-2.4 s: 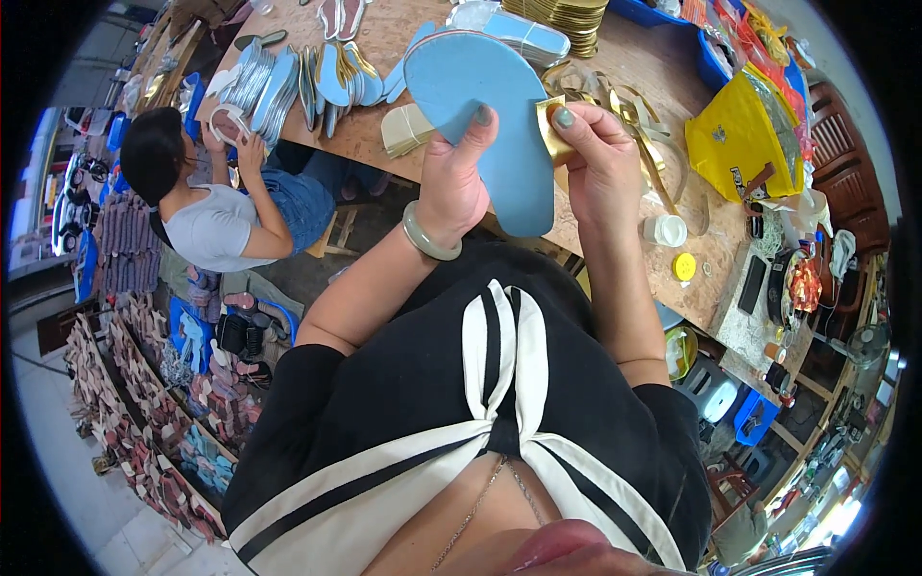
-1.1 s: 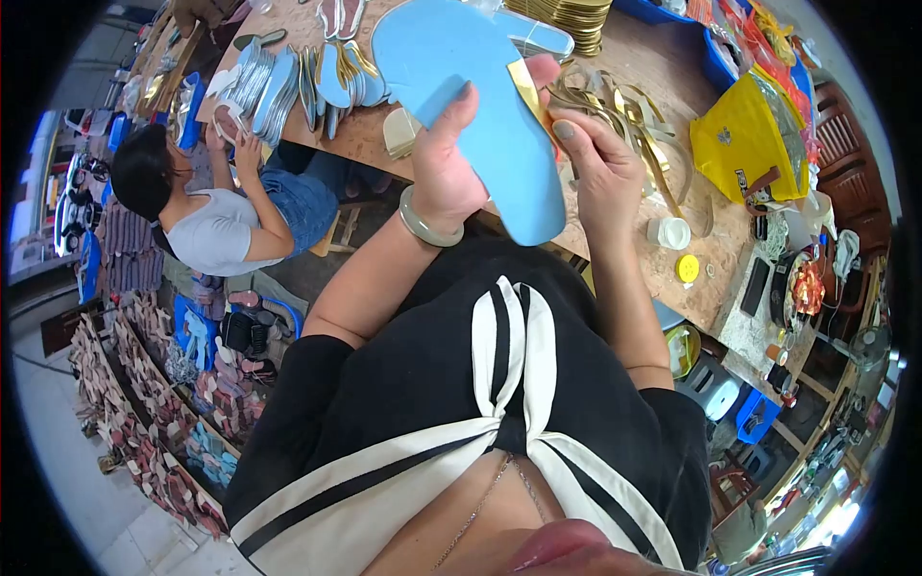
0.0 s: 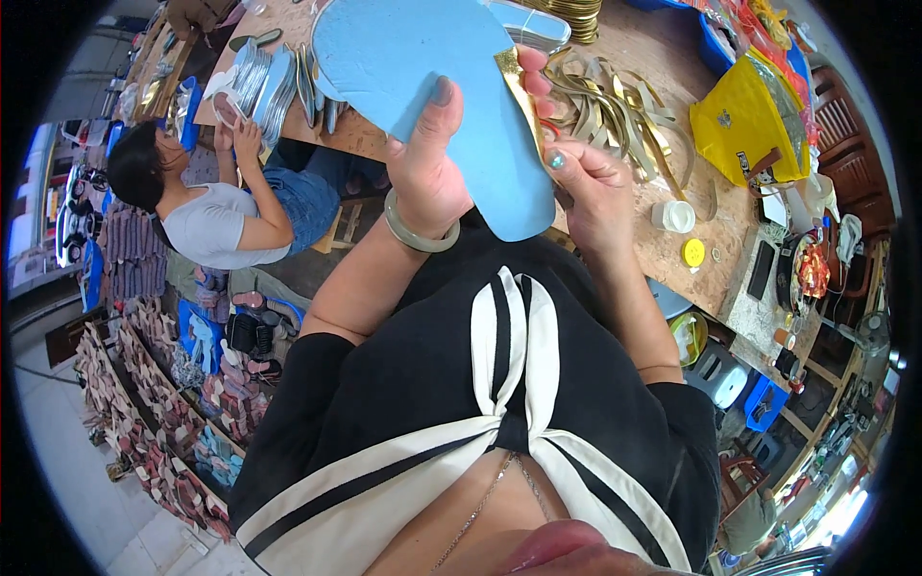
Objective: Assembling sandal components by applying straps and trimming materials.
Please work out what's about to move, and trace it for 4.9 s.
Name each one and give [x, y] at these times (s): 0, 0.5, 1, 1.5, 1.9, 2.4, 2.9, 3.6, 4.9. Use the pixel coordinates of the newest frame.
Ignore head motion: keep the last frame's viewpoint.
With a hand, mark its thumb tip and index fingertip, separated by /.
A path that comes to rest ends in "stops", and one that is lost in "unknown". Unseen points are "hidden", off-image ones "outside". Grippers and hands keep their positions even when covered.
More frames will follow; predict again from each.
light blue insole: [447, 101] [477, 106] [453, 65] [397, 45] [412, 84] [400, 83] [470, 151] [506, 91] [495, 111]
gold trim strip: [524, 104] [528, 135] [510, 88] [474, 58] [471, 76] [534, 112] [593, 97] outside [470, 18]
left hand: [439, 80]/[509, 48] [475, 80]/[517, 62] [504, 108]/[510, 90] [443, 56]/[469, 30] [501, 87]/[490, 67] [521, 149]/[521, 119] [550, 134]/[552, 120] [490, 17]/[520, 15] [518, 102]/[528, 92]
right hand: [548, 156]/[535, 156] [508, 146]/[511, 147] [499, 66]/[500, 36] [537, 127]/[529, 115] [525, 126]/[524, 117] [546, 115]/[547, 110] [624, 86]/[617, 49] [557, 62]/[553, 40] [555, 117]/[542, 113]

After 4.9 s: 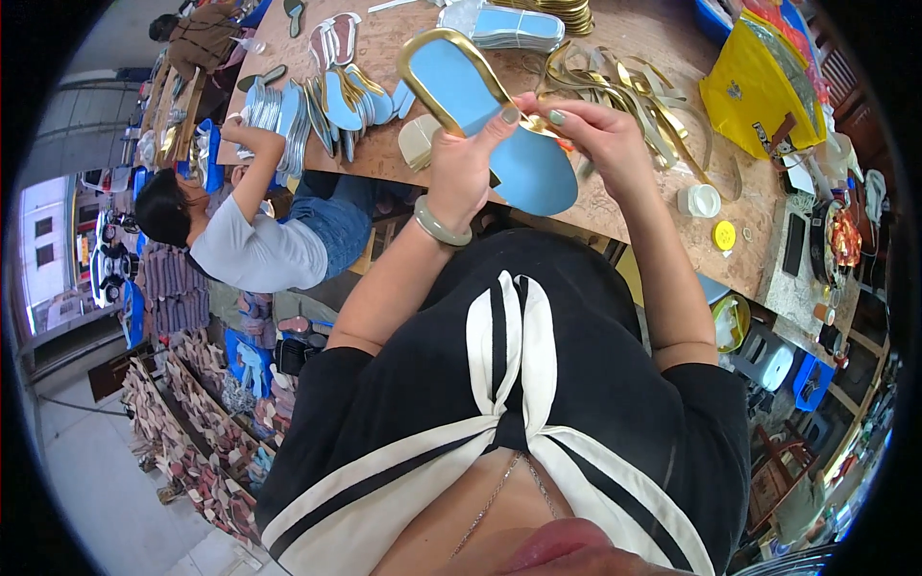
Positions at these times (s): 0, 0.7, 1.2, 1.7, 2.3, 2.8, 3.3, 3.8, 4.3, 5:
light blue insole: [493, 127] [479, 121] [449, 120] [384, 113] [336, 186] [374, 257] [342, 240] [375, 176] [400, 172] [378, 118]
gold trim strip: [449, 37] [456, 38] [457, 76] [370, 73] [348, 160] [434, 250] [292, 208] [332, 163] [380, 99] [407, 58]
orange-handled scissors: [540, 120] [540, 120] [540, 120] [529, 131] [500, 184] [480, 240] [530, 191] [553, 157] stops
left hand: [513, 115]/[523, 102] [517, 123]/[518, 113] [465, 165]/[475, 152] [422, 151]/[433, 141] [396, 201]/[395, 184] [429, 241]/[399, 219] [390, 240]/[382, 214] [420, 189]/[428, 176] [359, 127]/[389, 117] [382, 82]/[401, 85]
right hand: [555, 122]/[543, 119] [527, 143]/[527, 143] [509, 149]/[497, 150] [545, 147]/[546, 127] [517, 216]/[494, 173] [473, 263]/[464, 224] [519, 188]/[523, 174] [451, 175]/[449, 183] [464, 181]/[459, 187] [426, 138]/[430, 147]

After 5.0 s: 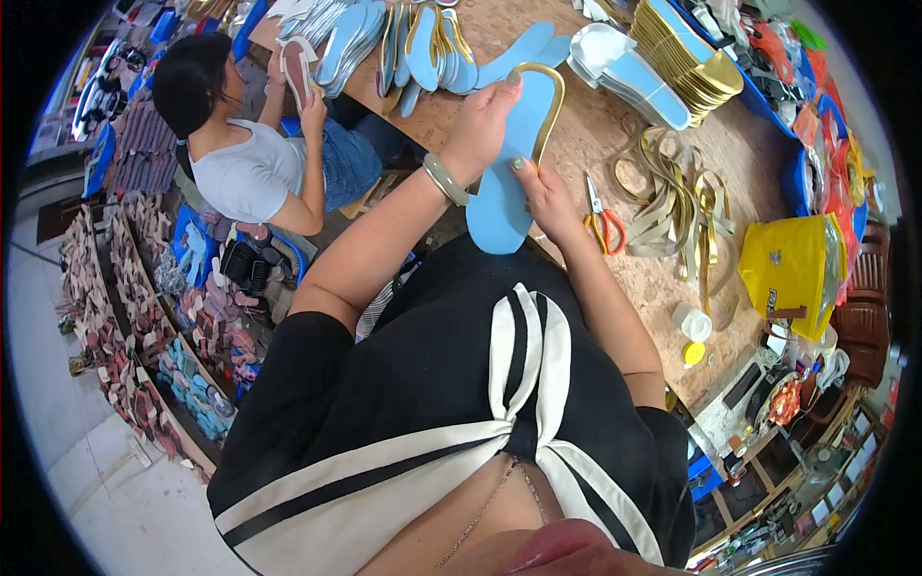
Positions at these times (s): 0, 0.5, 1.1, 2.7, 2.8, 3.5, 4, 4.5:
light blue insole: [514, 156] [504, 85] [528, 92] [409, 30] [424, 24] [418, 36] stops
gold trim strip: [547, 72] [522, 21] [565, 40] [412, 12] [429, 11] [511, 5] hidden hidden
gold trim strip: hidden hidden hidden hidden [678, 217] [689, 183] [507, 15] [555, 120]
left hand: [510, 83]/[521, 93] [537, 69]/[557, 73] [519, 40]/[577, 82] [407, 80]/[395, 51] [427, 83]/[417, 52] [613, 139]/[628, 158] [454, 16]/outside [212, 140]/[215, 126]
right hand: [514, 163]/[508, 168] [571, 66]/[584, 54] [591, 33]/[549, 32] [640, 183]/[640, 180] [676, 203]/[680, 200] [623, 186]/[634, 162] [648, 229]/[647, 222] [832, 183]/[830, 166]

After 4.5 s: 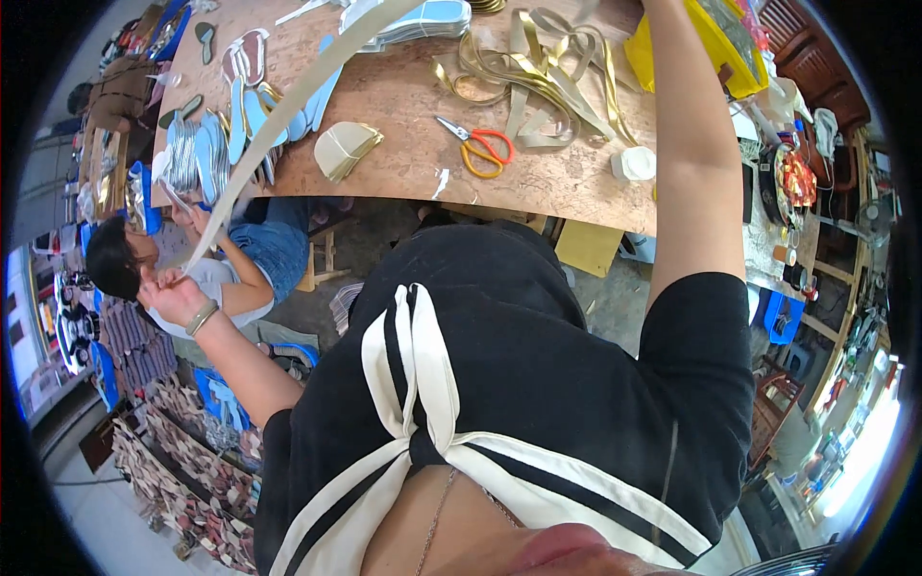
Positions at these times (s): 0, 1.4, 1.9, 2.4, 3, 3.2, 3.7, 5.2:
gold trim strip: [295, 101] [446, 166] [376, 298] [508, 188] [427, 232] [406, 248] [293, 282] [402, 261]
clear backing film strip: hidden hidden hidden [657, 128] [446, 218] [440, 202] [616, 366] [604, 332]
left hand: [144, 283]/[141, 272] [416, 155]/[419, 146] [272, 337]/[275, 336] [478, 193]/[484, 206] [425, 236]/[424, 241] [389, 243]/[392, 254] [279, 288]/[277, 290] [165, 156]/[168, 156]
right hand: outside [496, 57]/[435, 45] unknown

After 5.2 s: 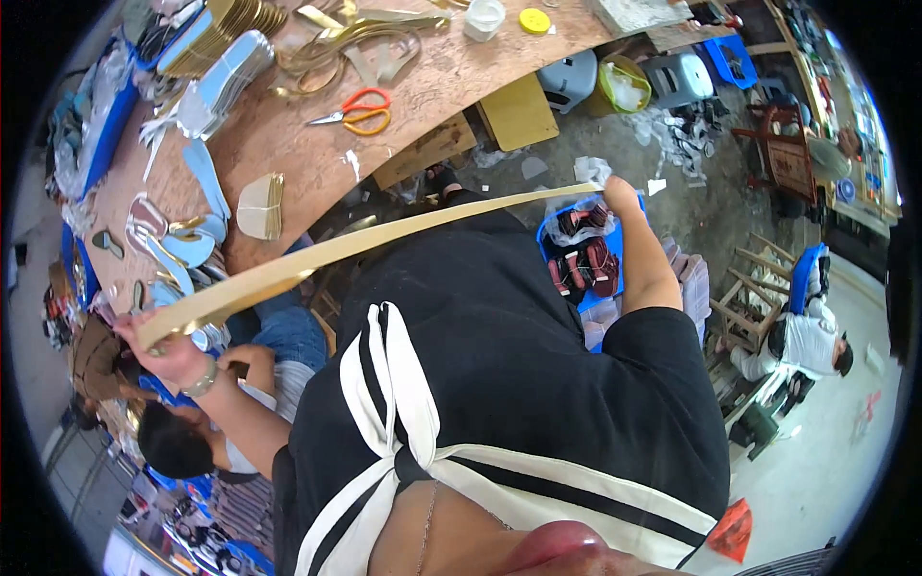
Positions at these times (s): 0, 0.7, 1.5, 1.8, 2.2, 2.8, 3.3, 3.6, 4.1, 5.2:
gold trim strip: [360, 242] [295, 246] [342, 182] [214, 187] [252, 230] [303, 120] [284, 141] [278, 141] [258, 152] [276, 5]
clear backing film strip: [592, 173] [485, 172] hidden hidden hidden hidden hidden hidden hidden hidden
light blue insole: [206, 176] [206, 176] [206, 176] [206, 176] [206, 176] [206, 176] [206, 176] [187, 173] [178, 167] [210, 160]
pair of light blue insoles: [197, 173] [197, 173] [197, 173] [197, 173] [197, 173] [197, 173] [197, 173] [185, 177] [164, 196] hidden
left hand: [125, 326]/[125, 322] [246, 249]/[250, 229] [309, 207]/[312, 180] [215, 352]/[210, 327] [236, 243]/[232, 216] [329, 154]/[334, 143] [234, 188]/[210, 194] [222, 189]/[211, 192] [186, 194]/[188, 181] [237, 157]/[244, 132]
right hand: [606, 189]/[607, 189] [501, 178]/[495, 170] [364, 154]/[325, 150] outside [296, 78]/[253, 70] [318, 104]/[302, 110] [302, 118]/[300, 125] [298, 122]/[295, 127] [249, 162]/[228, 131] outside

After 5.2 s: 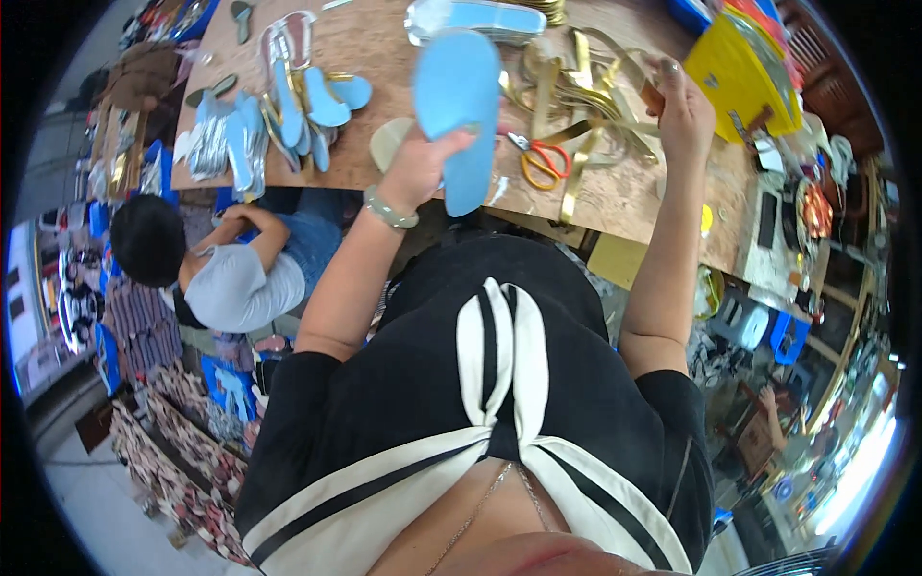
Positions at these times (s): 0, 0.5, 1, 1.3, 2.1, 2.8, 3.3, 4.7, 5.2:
gold trim strip: [622, 65] [617, 149] [622, 154] [615, 151] [563, 114] [606, 138] [602, 129] [515, 80] [542, 135]
light blue insole: [461, 115] [552, 141] [568, 154] [562, 154] [513, 180] [549, 133] [552, 122] [450, 78] [489, 107]
left hand: [473, 131]/[489, 112] [547, 112]/[562, 99] [569, 130]/[570, 105] [562, 131]/[561, 102] [507, 187]/[512, 158] [540, 110]/[547, 86] [546, 107]/[557, 84] [423, 44]/[498, 23] [479, 69]/[519, 62]
right hand: [645, 70]/[640, 60] [621, 139]/[612, 126] [629, 140]/[615, 131] [624, 140]/[609, 131] [591, 108]/[568, 99] [613, 121]/[604, 114] [614, 113]/[605, 106] [544, 114]/[526, 116] [524, 138]/[528, 135]

